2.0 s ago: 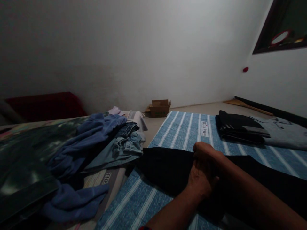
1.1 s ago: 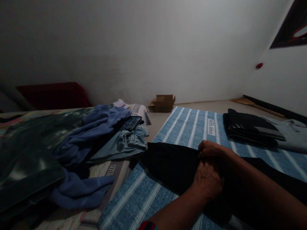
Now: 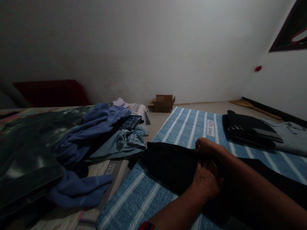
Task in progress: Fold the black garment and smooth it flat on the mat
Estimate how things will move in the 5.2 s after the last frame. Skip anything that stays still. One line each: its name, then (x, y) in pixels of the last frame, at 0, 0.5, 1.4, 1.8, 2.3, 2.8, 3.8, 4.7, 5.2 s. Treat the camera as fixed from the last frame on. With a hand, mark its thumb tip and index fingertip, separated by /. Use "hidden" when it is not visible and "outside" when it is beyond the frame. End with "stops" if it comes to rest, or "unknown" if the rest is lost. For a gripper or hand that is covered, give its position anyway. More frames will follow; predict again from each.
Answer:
black trousers with grey stripe: (240, 188) (241, 188) (243, 189) (245, 190) (242, 188) (239, 191) (240, 191) (229, 182) (231, 182)
left hand: (226, 179)/(217, 163) (226, 179)/(217, 165) (225, 179)/(209, 161) (224, 178)/(208, 159) (223, 177)/(207, 157) (194, 169)/(185, 154) (164, 160)/(164, 156) (178, 174)/(174, 161) (178, 174)/(174, 160)
right hand: (199, 153)/(198, 154) (199, 152)/(199, 154) (203, 153)/(202, 155) (200, 150)/(202, 154) (201, 151)/(203, 154) (201, 161)/(199, 161) (198, 159)/(197, 162) unknown

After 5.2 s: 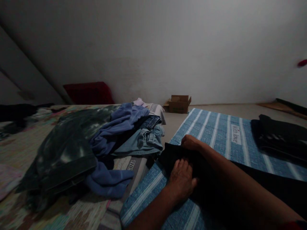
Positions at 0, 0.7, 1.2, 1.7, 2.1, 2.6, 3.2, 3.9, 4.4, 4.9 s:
left hand: (198, 179)/(193, 164) (198, 179)/(192, 164) (195, 166)/(193, 165) (195, 168)/(194, 164) (195, 167)/(195, 163) (195, 168)/(196, 163) (195, 167)/(197, 161) (196, 167)/(197, 159) stops
right hand: (179, 147)/(183, 149) (181, 147)/(179, 148) (178, 147)/(180, 148) (185, 150)/(185, 148) (191, 152)/(195, 152) (197, 152)/(200, 153) (200, 151)/(200, 152) (200, 153)/(200, 154) (191, 150)/(192, 151) (188, 147)/(192, 150)

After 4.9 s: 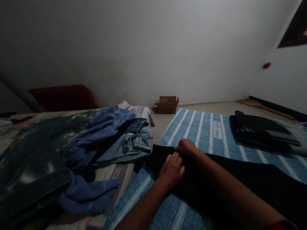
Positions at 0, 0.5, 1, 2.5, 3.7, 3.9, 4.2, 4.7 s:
left hand: (183, 167)/(185, 158) (182, 162)/(183, 152) (186, 162)/(182, 150) (220, 172)/(211, 156) stops
right hand: (176, 148)/(180, 151) (188, 166)/(187, 162) unknown

